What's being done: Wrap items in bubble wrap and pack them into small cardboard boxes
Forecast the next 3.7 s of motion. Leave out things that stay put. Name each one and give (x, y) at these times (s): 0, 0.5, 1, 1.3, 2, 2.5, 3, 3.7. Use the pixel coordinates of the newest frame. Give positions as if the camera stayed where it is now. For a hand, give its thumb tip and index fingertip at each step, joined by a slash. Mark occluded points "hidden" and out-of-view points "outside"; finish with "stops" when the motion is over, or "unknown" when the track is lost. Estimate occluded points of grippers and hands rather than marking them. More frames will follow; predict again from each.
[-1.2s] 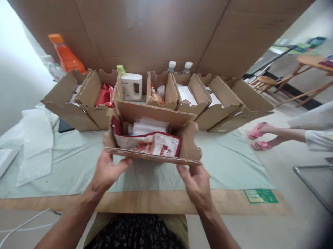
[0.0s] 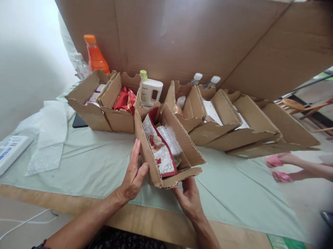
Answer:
cardboard box with maroon and white pouch: (164, 147) (152, 130) (155, 104) stops
cardboard box with red snack bags: (122, 104) (122, 104) (122, 104) (122, 104) (121, 104) (146, 186) (177, 148) (176, 145)
right hand: (171, 181)/(174, 172) (160, 163)/(163, 157) (159, 152)/(158, 147) (158, 155)/(154, 150) (122, 117)/(118, 117) (209, 204)/(203, 179) (188, 172)/(190, 171) (181, 182)/(181, 177)

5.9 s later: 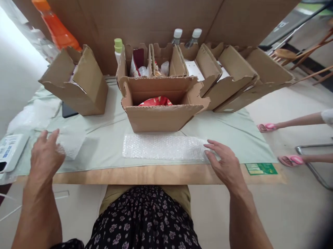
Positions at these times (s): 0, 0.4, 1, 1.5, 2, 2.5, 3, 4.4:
bubble wrap strip: (166, 147) (165, 147) (184, 149) (188, 154) (157, 152) (160, 154) (159, 148) (159, 163)
bubble wrap strip: (70, 145) (80, 143) (59, 148) stops
left hand: (62, 142)/(63, 126) (134, 155)/(136, 144) (90, 142)/(92, 135) (152, 149)/(153, 152) (117, 152)/(113, 140) (145, 162)/(153, 152) (127, 149)/(124, 136) (148, 198)/(163, 174)
right hand: (208, 150)/(204, 145) (175, 157)/(173, 148) (210, 152)/(206, 148) (223, 150)/(222, 148) (195, 147)/(195, 139) (163, 161)/(157, 151) (194, 146)/(197, 139) (183, 186)/(177, 178)

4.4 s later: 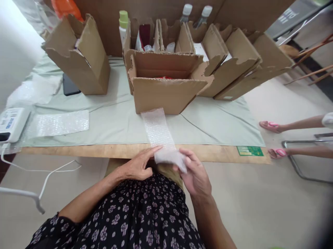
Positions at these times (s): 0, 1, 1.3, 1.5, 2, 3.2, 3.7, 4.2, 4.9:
bubble wrap strip: (162, 138) (158, 136) (161, 138) (160, 138) (161, 139) (166, 148) (214, 56) (200, 69) (187, 82)
left hand: (150, 168)/(166, 148) (157, 163)/(162, 158) (154, 156)/(156, 154) (151, 149)/(153, 147) (151, 147)/(155, 142) (164, 154)/(169, 151) (157, 130)/(162, 125) (156, 129)/(162, 124) (148, 101)/(138, 85)
right hand: (185, 156)/(178, 151) (169, 162)/(164, 155) (170, 156)/(164, 154) (171, 151)/(170, 145) (171, 149)/(168, 144) (170, 146)/(169, 146) (210, 55)/(214, 62) (175, 78)/(188, 82) (187, 98)/(189, 100)

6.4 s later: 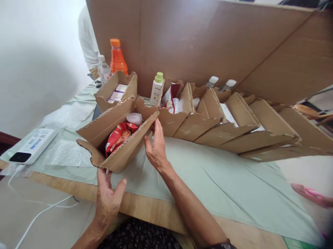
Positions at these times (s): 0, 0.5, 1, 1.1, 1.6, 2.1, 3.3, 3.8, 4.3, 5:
cardboard box with red snack bags: (121, 135) (132, 127) (145, 103) stops
cardboard box with purple and white packs: (118, 91) (118, 91) (118, 91) (118, 91) (115, 108) (145, 160) (206, 145) stops
bubble wrap strip: (134, 119) (136, 112) (144, 91) stops
bubble wrap strip: (70, 154) (70, 154) (70, 154) (70, 154) (70, 154) (70, 154) (82, 152) (167, 194) (163, 193) (162, 192)
left hand: (124, 174)/(107, 156) (141, 176)/(124, 155) (143, 140)/(138, 125) (130, 132)/(123, 116) (117, 120)/(112, 121) (229, 238)/(251, 232) (106, 161)/(109, 160) (158, 223)/(166, 221) (151, 198)/(156, 183) (152, 191)/(156, 184)
right hand: (146, 136)/(155, 117) (151, 139)/(151, 131) (153, 139)/(151, 135) (152, 139)/(150, 136) (153, 138)/(152, 135) (195, 152)/(189, 148) (208, 182)/(213, 172) (179, 233)/(167, 215) (178, 219)/(182, 206) (171, 204)/(167, 196)

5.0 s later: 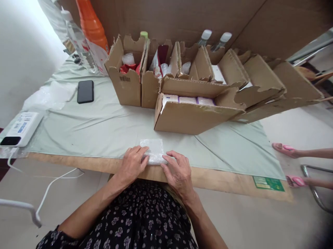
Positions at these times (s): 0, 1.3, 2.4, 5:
bubble wrap strip: (153, 152) (240, 127) (166, 148) (197, 101)
left hand: (146, 156)/(149, 150) (172, 117)/(181, 106) (148, 155)/(143, 120) (174, 124)/(158, 103)
right hand: (162, 162)/(159, 157) (255, 133)/(253, 128) (183, 157)/(180, 157) (212, 122)/(214, 116)

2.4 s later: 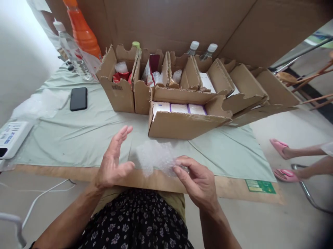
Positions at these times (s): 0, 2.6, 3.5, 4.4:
cardboard box with purple and white packs: (185, 114) (185, 116) (81, 135) (79, 102)
bubble wrap strip: (156, 157) (187, 109) (69, 132) (73, 95)
left hand: (139, 164)/(133, 129) (165, 131)/(150, 110) (89, 166)/(58, 157) (94, 127)/(44, 117)
right hand: (173, 166)/(170, 166) (202, 129)/(205, 122) (108, 122)/(110, 101) (118, 130)/(113, 122)

